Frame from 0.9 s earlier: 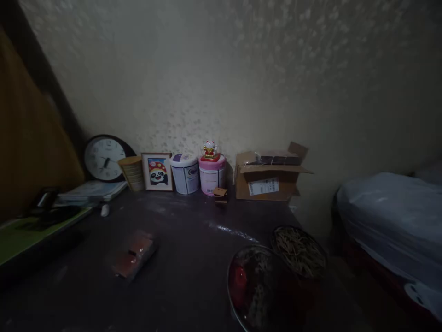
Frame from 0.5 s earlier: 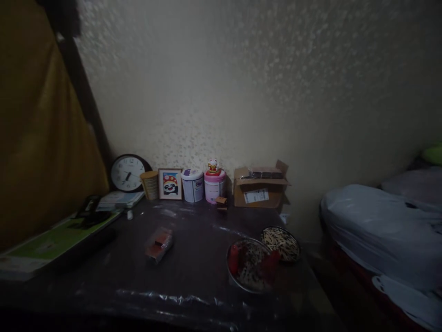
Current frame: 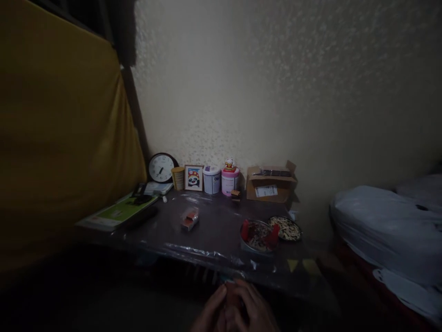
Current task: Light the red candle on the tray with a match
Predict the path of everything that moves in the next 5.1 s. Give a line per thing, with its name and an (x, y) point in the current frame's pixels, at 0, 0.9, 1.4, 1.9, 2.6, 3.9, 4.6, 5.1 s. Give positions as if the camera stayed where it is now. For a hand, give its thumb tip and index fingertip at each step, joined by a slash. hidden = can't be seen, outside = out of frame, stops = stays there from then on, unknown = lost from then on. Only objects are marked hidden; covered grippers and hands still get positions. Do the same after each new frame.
small brown matchbox: (233, 297) (236, 312) (233, 321) (232, 326) (233, 320) (234, 317) (229, 314) (225, 306)
right hand: (236, 307)/(229, 291) (247, 291)/(246, 295) (245, 305)/(238, 309) (245, 315)/(242, 320) (251, 309)/(246, 313) (245, 297)/(238, 300) (244, 283)/(245, 287) (228, 319)/(226, 312)

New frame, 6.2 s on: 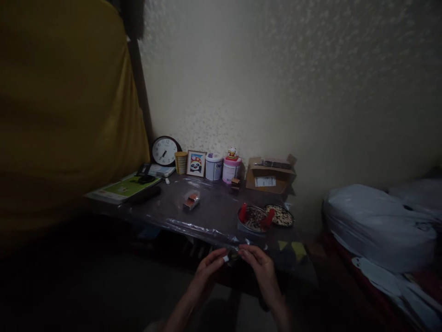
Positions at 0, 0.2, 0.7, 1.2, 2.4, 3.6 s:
small brown matchbox: (231, 257) (232, 255) (228, 256) (225, 255) (231, 266) (201, 284)
wooden matchstick: hidden hidden (234, 253) (238, 249) (244, 259) (266, 231)
left hand: (222, 259)/(226, 251) (223, 259)/(226, 250) (223, 258)/(224, 254) (223, 255)/(225, 256) (228, 267)/(230, 266) (197, 280)/(203, 275)
right hand: (246, 250)/(242, 249) (246, 248)/(242, 248) (239, 255)/(234, 253) (244, 250)/(239, 249) (253, 264)/(248, 265) (277, 235)/(271, 237)

